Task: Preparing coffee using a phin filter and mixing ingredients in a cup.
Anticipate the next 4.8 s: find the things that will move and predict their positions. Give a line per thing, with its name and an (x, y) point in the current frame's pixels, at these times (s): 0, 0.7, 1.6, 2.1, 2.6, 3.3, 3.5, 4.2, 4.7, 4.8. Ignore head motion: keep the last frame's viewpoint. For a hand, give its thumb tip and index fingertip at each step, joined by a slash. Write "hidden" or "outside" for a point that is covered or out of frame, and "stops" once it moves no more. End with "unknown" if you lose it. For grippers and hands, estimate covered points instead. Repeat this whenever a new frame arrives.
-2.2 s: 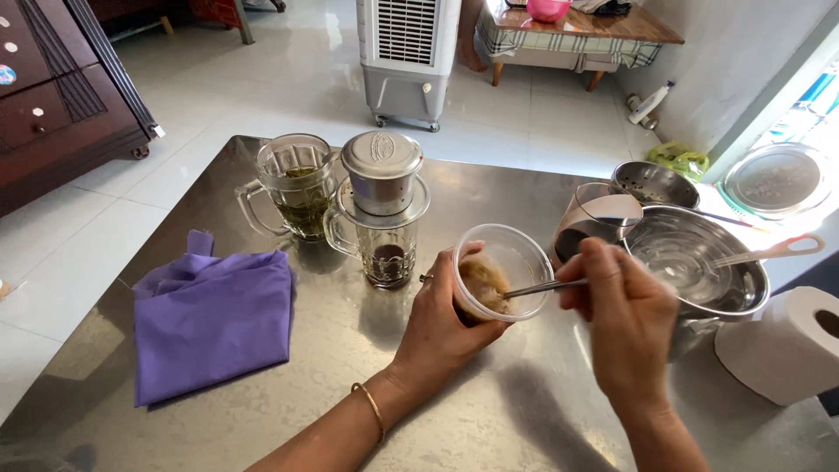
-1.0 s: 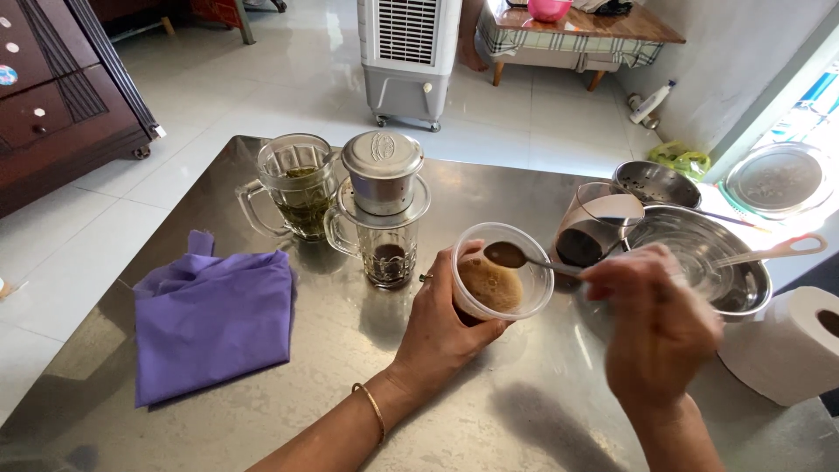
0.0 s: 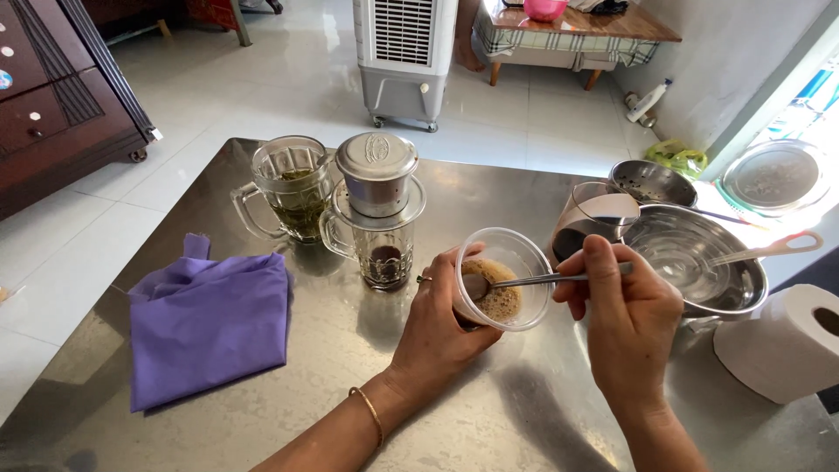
clear plastic cup of coffee: (499, 282) (498, 280) (537, 315) (521, 308) (509, 302) (488, 268) (486, 268) (486, 272) stops
long metal spoon: (540, 279) (567, 270) (609, 268) (608, 263) (606, 257) (547, 267) (560, 257) (525, 274) (558, 263) (562, 259)
left hand: (508, 322)/(476, 245) (519, 330)/(481, 248) (528, 350)/(544, 286) unknown
right hand: (597, 246)/(570, 263) (671, 228)/(636, 252) (710, 163)/(686, 211) (746, 131)/(733, 201) (739, 148)/(696, 208) (589, 220)/(562, 249) (638, 213)/(597, 242) (551, 265)/(544, 276) (634, 236)/(596, 253) (636, 241)/(596, 256)

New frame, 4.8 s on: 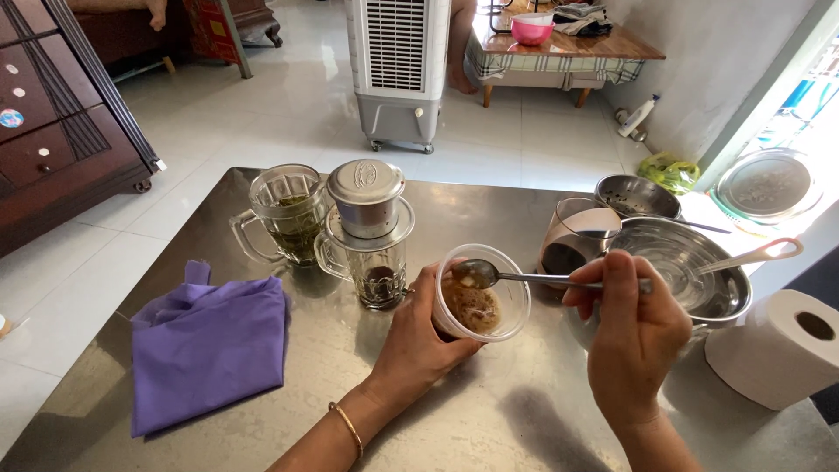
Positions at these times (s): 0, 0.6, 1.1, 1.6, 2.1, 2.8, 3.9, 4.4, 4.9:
clear plastic cup of coffee: (480, 296) (477, 294) (477, 293) (480, 296) (473, 289) (487, 297) (516, 342) (513, 331) (510, 321)
long metal spoon: (548, 279) (530, 300) (534, 292) (514, 298) (525, 287) (561, 281) (566, 262) (562, 266) (558, 270)
left hand: (488, 340)/(461, 264) (489, 336)/(460, 262) (489, 338)/(460, 260) (489, 340)/(459, 261) (484, 331)/(452, 256) (503, 346)/(470, 268) (506, 369)/(510, 305) unknown
right hand: (616, 260)/(580, 275) (577, 264)/(549, 282) (608, 276)/(573, 287) (553, 270)/(526, 288) (589, 260)/(560, 278) (648, 237)/(617, 261) (621, 164)/(608, 205) (590, 239)/(632, 292) (655, 154)/(622, 211)

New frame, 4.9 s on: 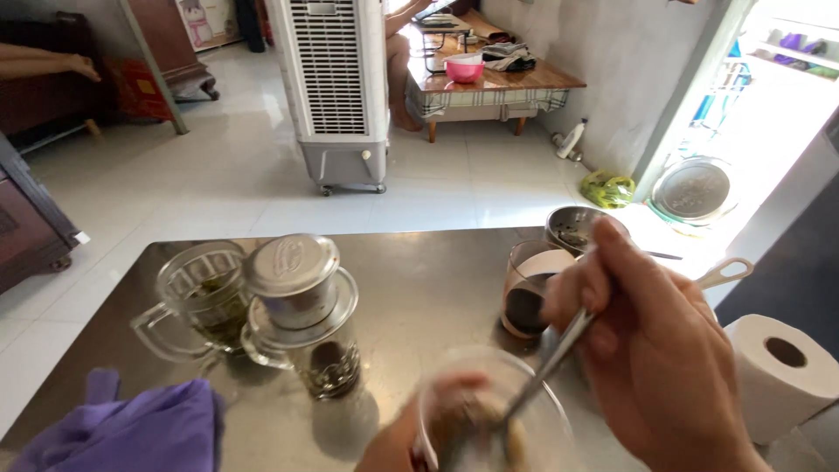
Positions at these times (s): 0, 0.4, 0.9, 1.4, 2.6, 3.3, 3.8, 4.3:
clear plastic cup of coffee: (492, 417) (462, 388) (472, 367) (465, 381) (466, 379) (461, 379) stops
long metal spoon: (540, 375) (517, 367) (513, 374) (496, 380) (529, 361) (522, 365) (507, 400) (497, 399)
left hand: (480, 453)/(467, 373) (487, 445)/(436, 351) (498, 419)/(447, 338) (494, 430)/(444, 341) (481, 437)/(436, 357) stops
right hand: (625, 227)/(601, 297) (609, 343)/(564, 362) (558, 316)/(535, 347) (535, 365)/(522, 376) (601, 317)/(566, 343) (577, 318)/(546, 347) (562, 357)/(532, 379) (527, 355)/(507, 380)

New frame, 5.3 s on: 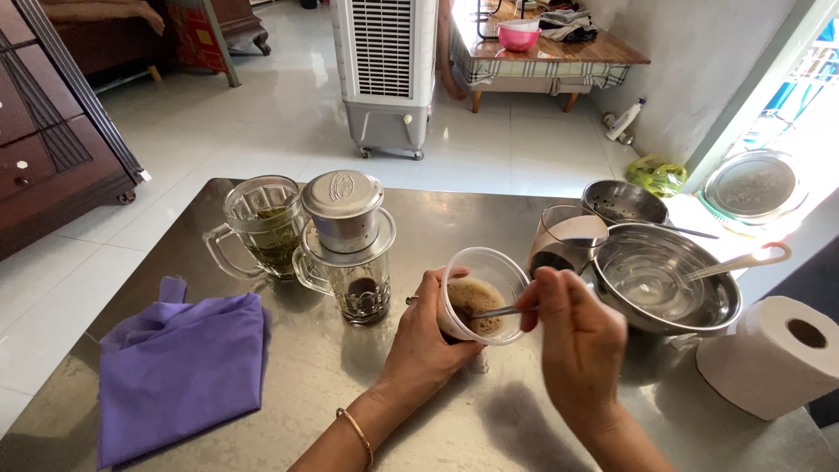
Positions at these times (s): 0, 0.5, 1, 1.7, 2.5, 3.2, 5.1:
long metal spoon: (511, 311) (534, 289) (562, 276) (519, 303) (553, 276) (523, 293) hidden
left hand: (491, 339)/(462, 274) (499, 340)/(463, 275) (505, 349)/(475, 280) (491, 334)/(459, 270) stops
right hand: (548, 277)/(525, 301) (617, 244)/(591, 271) (664, 228)/(627, 258) (551, 264)/(528, 291) (642, 254)/(597, 272) (586, 257)/(557, 280) (651, 197)/(680, 260)

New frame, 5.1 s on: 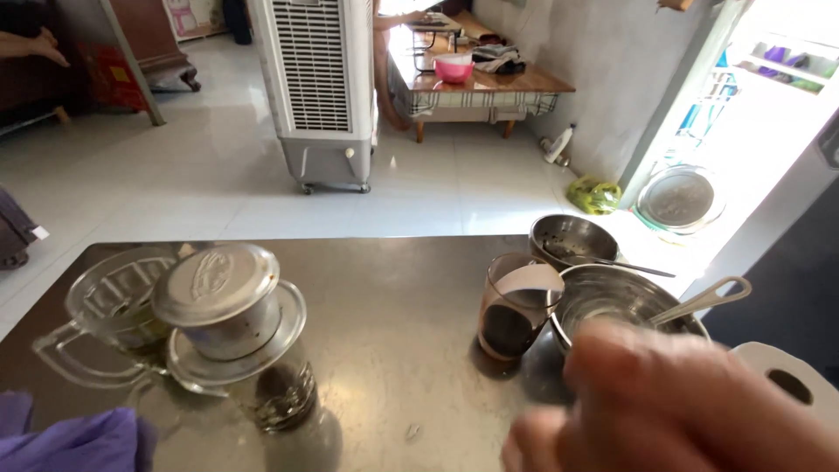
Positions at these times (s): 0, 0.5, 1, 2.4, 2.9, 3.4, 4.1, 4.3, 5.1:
clear plastic cup of coffee: hidden (460, 399) (435, 393) (454, 392) (551, 376) (558, 380) (543, 382) (543, 378) (542, 389)
long metal spoon: hidden (546, 361) (484, 367) (494, 356) (615, 357) (629, 366) (607, 366) (606, 363) (600, 374)
purple cloth: (66, 443) (66, 443) (66, 443) outside outside (428, 430) (403, 309) (403, 311) (418, 410)
right hand: (628, 287)/(681, 380) (628, 283)/(591, 295) (536, 360)/(534, 318) (424, 446)/(481, 345) (508, 415)/(569, 342) (517, 417)/(581, 351) (500, 421)/(566, 354) (500, 419)/(567, 353) (499, 427)/(560, 362)

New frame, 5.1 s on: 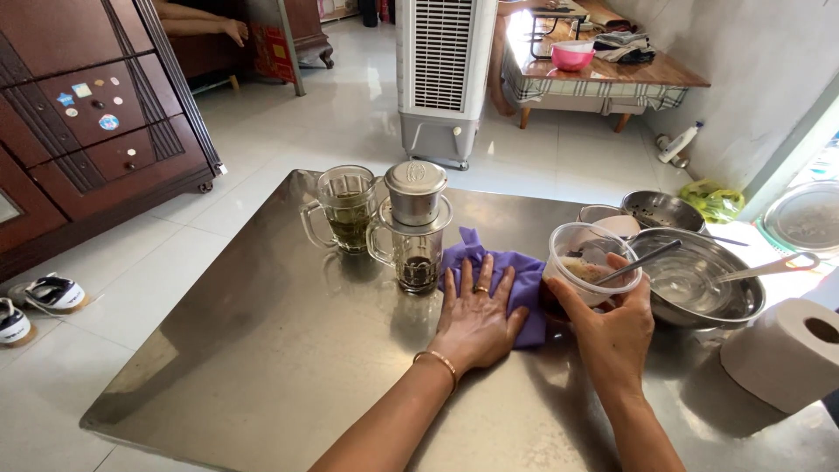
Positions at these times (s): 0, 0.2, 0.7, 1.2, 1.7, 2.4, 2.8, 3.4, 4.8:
clear plastic cup of coffee: (590, 269) (586, 271) (573, 277) (569, 276) (537, 263) (517, 248) stops
long metal spoon: (636, 264) (633, 264) (617, 267) (611, 269) (577, 249) (554, 233) stops
purple cloth: (494, 288) (491, 307) (425, 351) (308, 323) (279, 301) (264, 305) stops
glass mug with metal phin filter: (416, 228) (416, 228) (416, 228) (416, 228) (416, 228) (416, 228) (415, 226) (435, 224) (435, 226)
glass mug of green tea: (349, 208) (349, 208) (349, 208) (349, 208) (349, 208) (349, 208) (349, 208) (349, 208) (327, 226)
left hand: (525, 310)/(507, 264) (518, 333)/(503, 283) (448, 379)/(439, 319) (335, 343)/(320, 294) (310, 311)/(288, 272) (396, 290)/(372, 249) (421, 273)/(396, 237) (437, 274)/(412, 231) (331, 250)/(290, 256)
right hand: (554, 283)/(608, 256) (550, 286)/(604, 257) (542, 291)/(596, 261) (537, 295)/(590, 261) (508, 286)/(559, 250) (504, 296)/(526, 260) (500, 292)/(527, 262) (494, 292)/(522, 260) (488, 295)/(522, 251)

